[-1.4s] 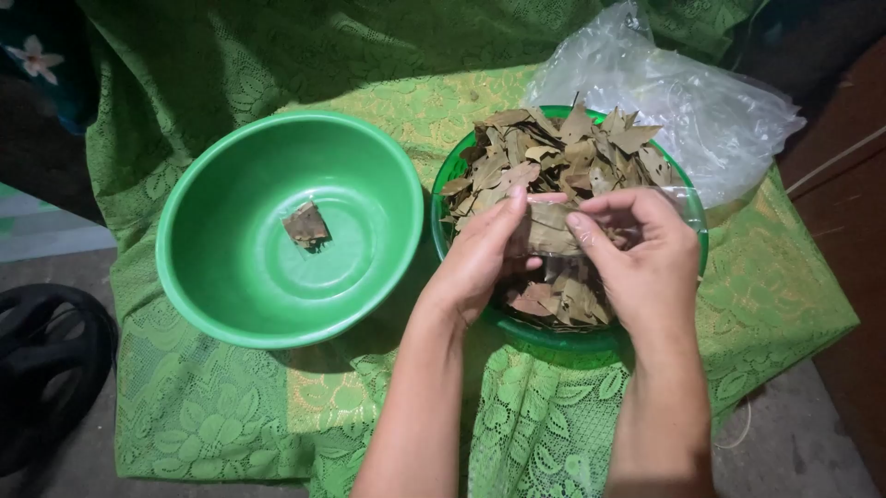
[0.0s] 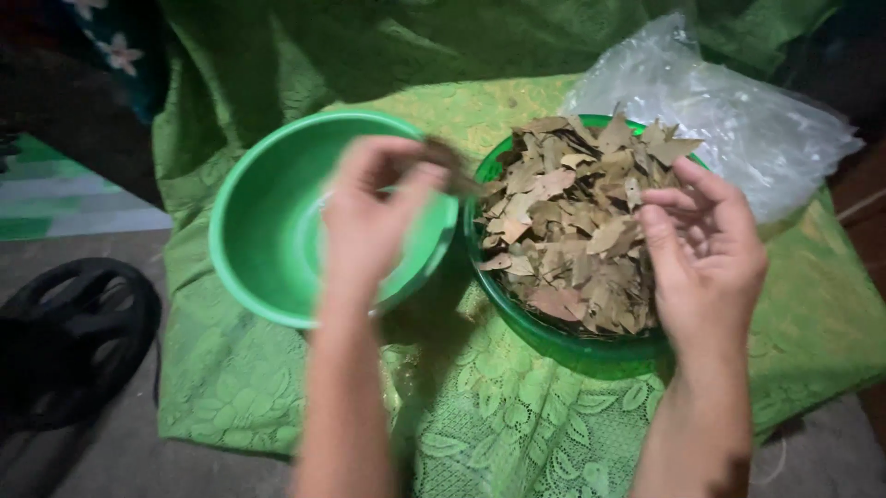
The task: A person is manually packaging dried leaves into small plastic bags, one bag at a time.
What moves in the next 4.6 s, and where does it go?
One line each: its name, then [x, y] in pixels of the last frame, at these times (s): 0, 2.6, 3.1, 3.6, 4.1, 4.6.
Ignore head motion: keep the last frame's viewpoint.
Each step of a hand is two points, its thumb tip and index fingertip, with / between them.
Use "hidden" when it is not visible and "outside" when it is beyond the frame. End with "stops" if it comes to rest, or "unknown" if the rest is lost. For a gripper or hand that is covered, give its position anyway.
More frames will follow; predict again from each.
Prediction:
small plastic bag packed with leaves: [454, 166] [308, 193] stops
small clear plastic bag: hidden [585, 262] [580, 257] [629, 237] [619, 265] [602, 239]
right hand: [649, 211]/[679, 165] [601, 273]/[609, 245] [595, 270]/[599, 249] [646, 208]/[660, 199] [633, 212]/[632, 213] [625, 219]/[627, 208]

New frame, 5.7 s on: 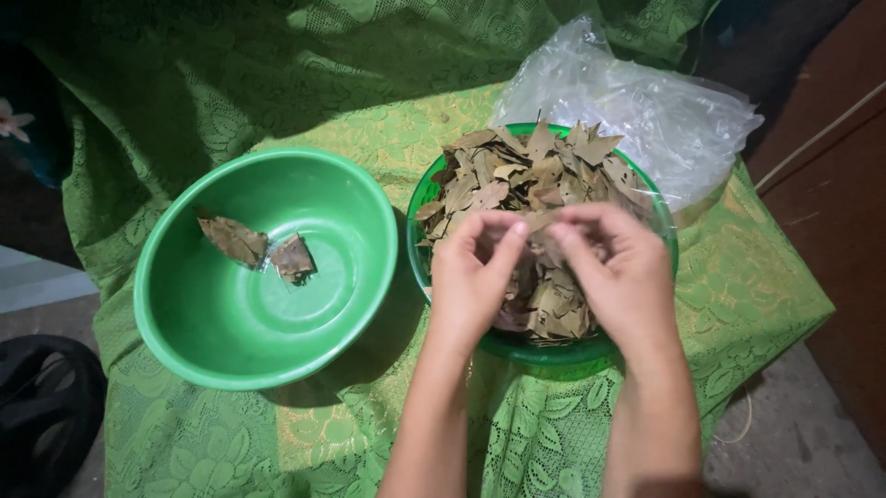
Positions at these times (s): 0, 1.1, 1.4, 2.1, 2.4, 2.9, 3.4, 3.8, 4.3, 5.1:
small clear plastic bag: [537, 246] [532, 230] [530, 232] [525, 250] [465, 224] [463, 226] [473, 227] [472, 223] [485, 222] [499, 218]
tan dried leaf: hidden hidden hidden hidden hidden hidden [544, 231] [556, 228] [537, 228] [565, 225]
left hand: [527, 233]/[527, 224] [514, 218]/[484, 193] [529, 228]/[496, 188] [542, 263]/[544, 229] [488, 226]/[474, 209] [491, 228]/[471, 210] [496, 231]/[474, 210] [500, 227]/[479, 208] [498, 207]/[502, 223] [519, 237]/[489, 191]
right hand: [558, 236]/[551, 221] [650, 202]/[594, 218] [565, 223]/[545, 233] [550, 240]/[514, 254] [630, 216]/[624, 210] [546, 240]/[532, 206] [570, 235]/[562, 221] [576, 224]/[567, 219] [566, 241]/[563, 227] [585, 218]/[593, 231]

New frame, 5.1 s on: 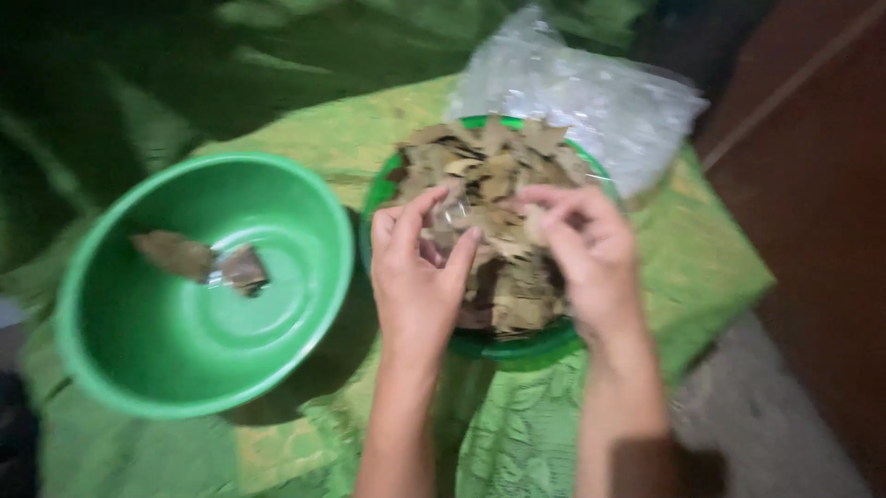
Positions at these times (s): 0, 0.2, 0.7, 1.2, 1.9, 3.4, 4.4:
small clear plastic bag: [454, 217] [504, 229] [483, 230] [485, 235] [485, 234] [493, 228] [500, 234]
tan dried leaf: [521, 221] [534, 219] [527, 224] [538, 234] [516, 269] [539, 227] [514, 243]
left hand: [476, 235]/[442, 190] [516, 255]/[497, 209] [489, 255]/[476, 214] [473, 256]/[473, 221] [491, 262]/[477, 215] [469, 216]/[472, 214] [497, 238]/[487, 216]
right hand: [540, 213]/[547, 225] [538, 215]/[545, 219] [546, 215]/[550, 202] [544, 221]/[549, 204] [510, 248]/[504, 240] [565, 214]/[563, 205] [530, 236]/[535, 204]

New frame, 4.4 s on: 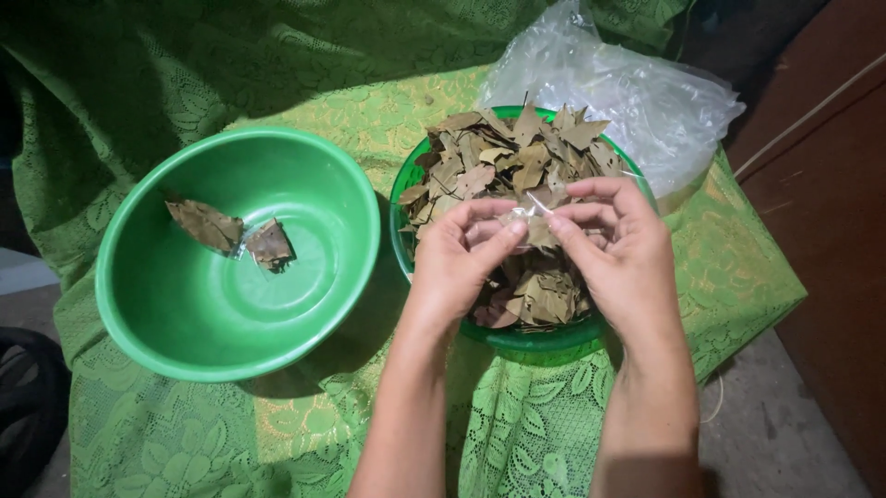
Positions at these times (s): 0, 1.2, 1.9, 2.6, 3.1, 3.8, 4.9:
small clear plastic bag: [526, 221] [481, 199] [509, 211] [524, 215] [517, 223] [517, 220] [476, 190]
reddish-brown dried leaf: [496, 314] [496, 314] [496, 314] [496, 314] [496, 314] [496, 314] [478, 315]
tan dried leaf: [540, 231] [487, 200] hidden hidden hidden hidden hidden
small olive dried leaf: hidden [504, 246] [563, 197] [535, 212] [527, 226] hidden hidden
left hand: [524, 225]/[513, 203] [453, 186]/[453, 183] [498, 205]/[499, 203] [507, 211]/[503, 200] [507, 209]/[515, 202] [518, 221]/[513, 199] [461, 189]/[462, 187]
right hand: [557, 224]/[565, 192] [524, 253]/[519, 243] [580, 198]/[588, 182] [560, 217]/[564, 185] [545, 220]/[579, 166] [546, 217]/[556, 174] [488, 314]/[480, 298]

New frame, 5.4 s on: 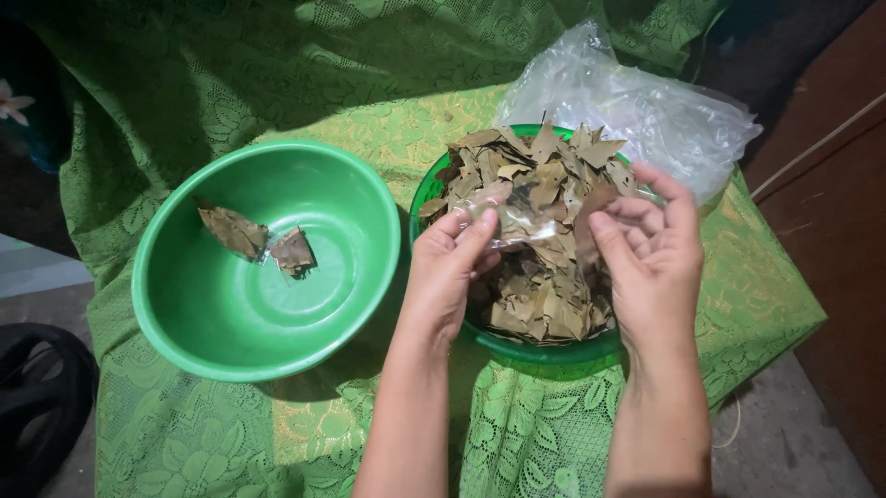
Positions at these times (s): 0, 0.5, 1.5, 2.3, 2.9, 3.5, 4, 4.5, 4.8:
small clear plastic bag: [509, 221] [529, 234] [524, 231] [537, 237] [543, 239] [476, 198] [502, 209] [496, 195] [528, 216]
reddish-brown dried leaf: [592, 221] [596, 212] [620, 211] [547, 227] [543, 236] [482, 190] [509, 199] [502, 187] [538, 213]
olive-brown dried leaf: hidden hidden hidden hidden hidden hidden [572, 213] [601, 206] [575, 209]
left hand: [493, 214]/[492, 208] [520, 229]/[526, 213] [513, 228]/[518, 209] [529, 234]/[530, 218] [532, 240]/[533, 225] [464, 196]/[456, 191] [485, 206]/[477, 193] [480, 204]/[487, 191] [509, 215]/[505, 195]
right hand: [601, 216]/[632, 176] [616, 213]/[640, 201] [647, 216]/[676, 202] [581, 224]/[594, 208] [574, 250]/[584, 205] [549, 254]/[552, 229] [596, 225]/[584, 207] [627, 212]/[621, 199] [586, 208]/[585, 188]

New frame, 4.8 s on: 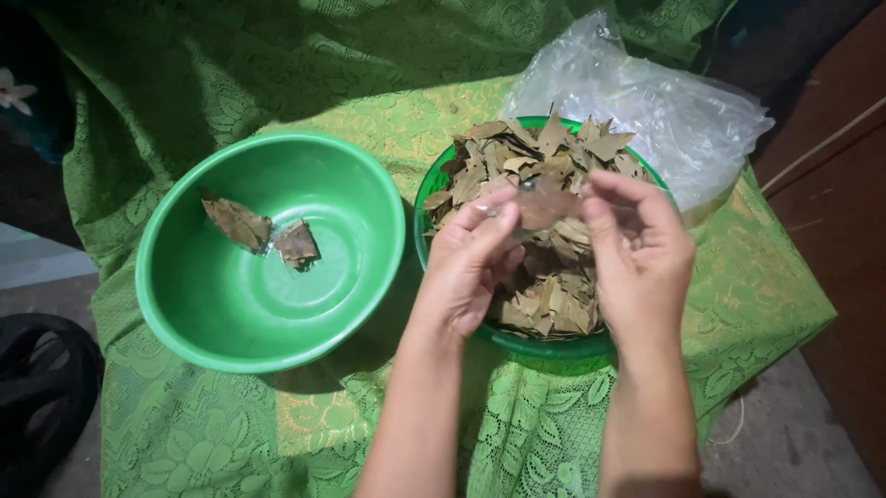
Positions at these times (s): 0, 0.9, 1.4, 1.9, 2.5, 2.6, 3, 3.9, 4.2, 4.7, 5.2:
small clear plastic bag: [533, 209] [547, 247] [549, 246] [547, 242] [546, 237] [550, 226] [486, 183] [531, 211] [532, 220] stops
reddish-brown dried leaf: [543, 206] [547, 242] [550, 245] [550, 243] [549, 229] [554, 213] [494, 169] [539, 201] [533, 212] [527, 214] hidden
narrow pale dried leaf: hidden hidden hidden hidden hidden hidden hidden [595, 199] [560, 204] [552, 204] [547, 207]
left hand: [514, 208]/[509, 188] [556, 265]/[544, 204] [551, 245]/[551, 215] [547, 248]/[535, 201] [538, 229]/[540, 215] [527, 221]/[534, 209] [472, 199]/[474, 195] [511, 214]/[513, 196] [519, 216]/[525, 199] [517, 214]/[524, 197] [524, 216]/[534, 200]
right hand: [592, 201]/[591, 181] [564, 239]/[575, 213] [559, 239]/[578, 220] [563, 239]/[563, 215] [570, 217]/[573, 200] [597, 208]/[584, 180] [533, 272]/[530, 252] [608, 201]/[623, 197] [579, 211]/[585, 203] [551, 214]/[575, 208] [545, 220]/[536, 224]

